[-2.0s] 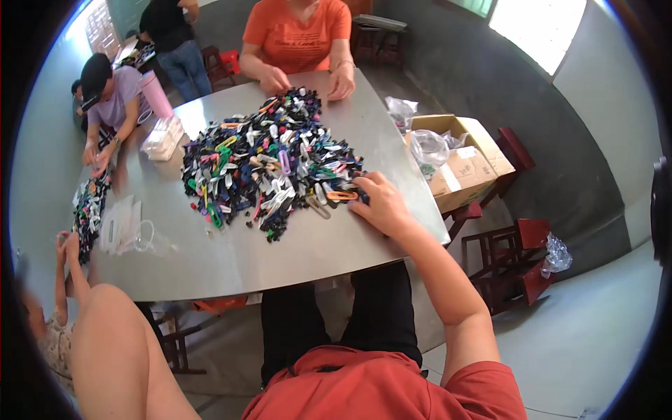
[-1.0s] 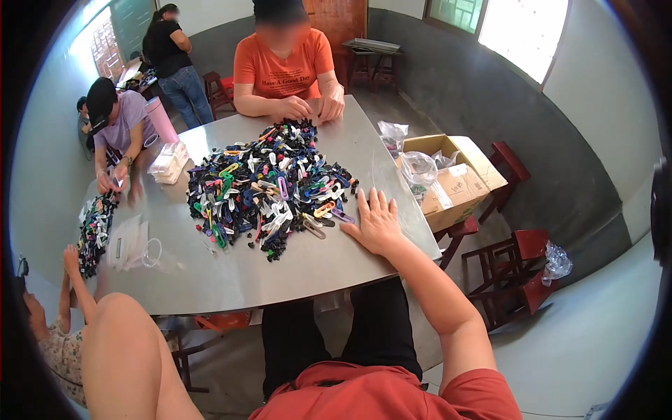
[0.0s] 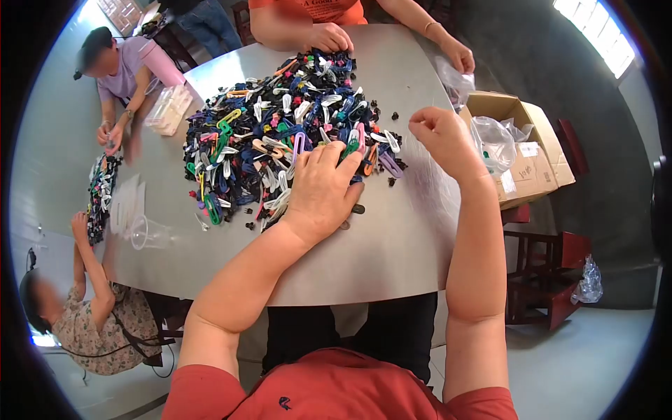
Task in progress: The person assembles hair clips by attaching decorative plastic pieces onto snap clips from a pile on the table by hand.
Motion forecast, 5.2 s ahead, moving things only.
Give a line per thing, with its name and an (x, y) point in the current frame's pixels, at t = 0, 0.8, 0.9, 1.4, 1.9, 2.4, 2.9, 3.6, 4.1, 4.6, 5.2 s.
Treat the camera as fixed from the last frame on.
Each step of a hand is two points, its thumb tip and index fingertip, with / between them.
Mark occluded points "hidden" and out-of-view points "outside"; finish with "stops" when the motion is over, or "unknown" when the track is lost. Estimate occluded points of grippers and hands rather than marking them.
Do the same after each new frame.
purple snap hair clip: (391, 164) (402, 181) (404, 184) (415, 200) hidden hidden hidden (346, 179) stops
white snap hair clip: (392, 141) (394, 138) (396, 142) (372, 143) (357, 158) hidden hidden hidden hidden hidden hidden
left hand: (357, 187)/(360, 153) (370, 213)/(373, 176) (381, 212)/(384, 171) (377, 222)/(390, 203) (381, 223)/(387, 215) (363, 200)/(362, 181) (366, 196)/(358, 178) (380, 225)/(382, 211) (349, 173)/(349, 149) (330, 163)/(336, 153) (323, 164)/(327, 158)
right hand: (414, 123)/(413, 122) (409, 143)/(412, 140) (410, 140)/(414, 140) (381, 145)/(382, 138) (362, 158)/(364, 151) (362, 144)/(365, 136) (499, 116)/(501, 117) (382, 156)/(384, 145) (379, 145)/(378, 145) (363, 159)/(358, 153) (498, 135)/(496, 138)

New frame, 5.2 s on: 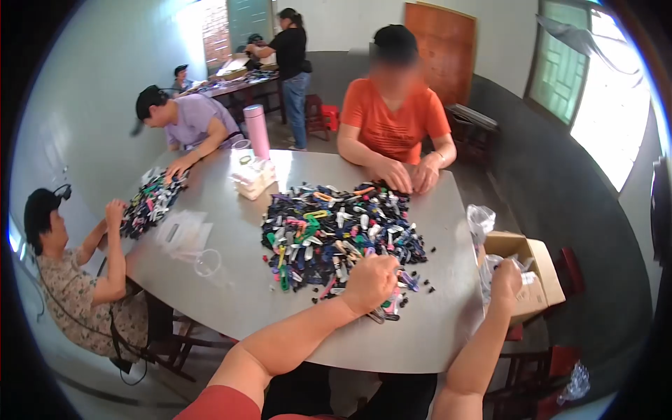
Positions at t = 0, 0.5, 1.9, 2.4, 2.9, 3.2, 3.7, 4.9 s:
pink snap hair clip: hidden hidden (412, 283) (408, 281) (399, 276) (399, 276) (403, 276) (387, 255)
left hand: (390, 272)/(394, 269) (396, 277)/(396, 273) (389, 272)/(394, 259) (401, 297)/(400, 294) (370, 283)/(367, 267) (366, 279)/(366, 271) (379, 263)/(378, 262) (385, 275)/(385, 274)
right hand: (501, 267)/(500, 269) (471, 247)/(471, 249) (507, 260)/(508, 261) (417, 269)/(417, 265) (423, 271)/(423, 268) (421, 271)/(420, 270) (414, 273)/(413, 270) (397, 272)/(394, 271)

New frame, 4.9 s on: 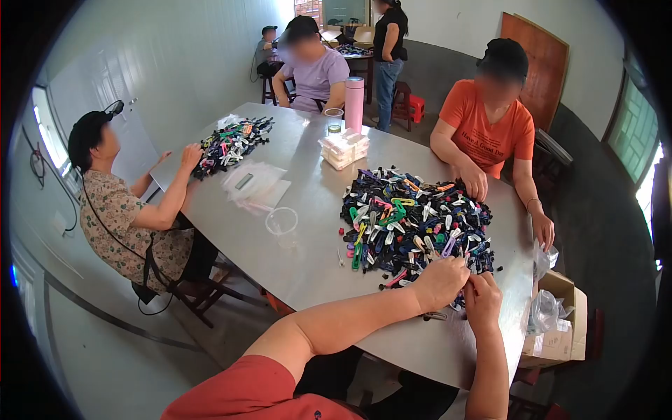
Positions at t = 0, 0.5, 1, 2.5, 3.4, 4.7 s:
pink snap hair clip: (466, 261) (469, 275) (471, 288) (472, 291) (474, 291) hidden
right hand: (469, 282)/(468, 279) (468, 281)/(468, 281) (487, 285)/(485, 281) (475, 300)/(478, 295) (474, 295)/(477, 292) (552, 303)/(555, 301)

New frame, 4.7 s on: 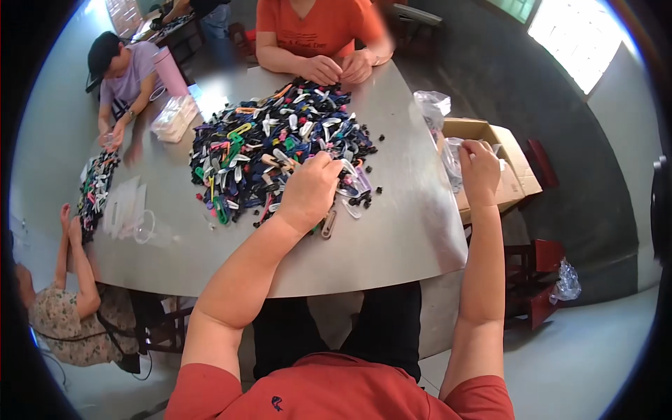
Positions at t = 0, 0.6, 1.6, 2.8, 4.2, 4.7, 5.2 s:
left hand: (335, 180)/(339, 168) (344, 184)/(348, 171) (349, 186)/(346, 188) (355, 196)/(351, 191) (361, 202)/(358, 194) (362, 206)/(363, 192) (360, 204)/(358, 195)
right hand: (463, 148)/(466, 144) (365, 180)/(370, 179) (367, 178)/(371, 174) (366, 188)/(368, 182) stops

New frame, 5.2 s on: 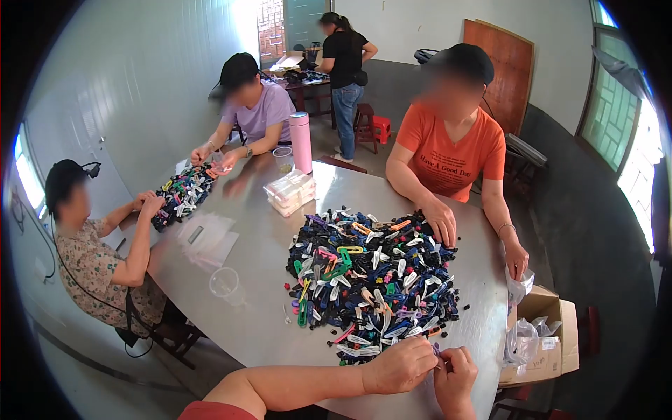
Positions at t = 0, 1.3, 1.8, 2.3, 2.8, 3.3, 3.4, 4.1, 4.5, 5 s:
purple snap hair clip: (437, 351) (442, 340) stops
left hand: (426, 371)/(430, 365) (419, 350)/(420, 347) (419, 351)/(422, 349) (420, 351)/(421, 350) (419, 348)/(423, 342) (425, 369)/(437, 347) (424, 365)/(434, 348) (423, 359)/(428, 352) (423, 359)/(426, 353) (421, 351)/(424, 347)
right hand: (440, 358)/(443, 357) (448, 345)/(452, 345) stops

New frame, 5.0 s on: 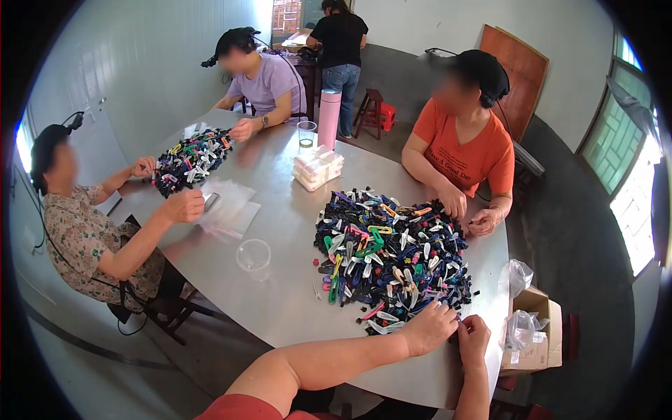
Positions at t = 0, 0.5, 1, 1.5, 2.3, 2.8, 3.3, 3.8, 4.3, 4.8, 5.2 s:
purple snap hair clip: (459, 318) (459, 319) (485, 311) hidden hidden hidden hidden hidden hidden hidden hidden
left hand: (444, 330)/(446, 326) (444, 317)/(447, 313) (439, 305)/(443, 302) (421, 338)/(436, 318) (440, 314)/(449, 307) (440, 312)/(446, 305) (447, 310)/(451, 304) (450, 313)/(455, 308) (454, 310)/(447, 308) (454, 310)/(448, 308) (456, 317)/(451, 313)
right hand: (461, 324)/(465, 325) (462, 325)/(465, 325) (488, 317)/(491, 315) (522, 315)/(526, 311) (453, 321)/(456, 311) (459, 313)/(464, 311) (462, 315)/(465, 315) (454, 316)/(459, 316) stops

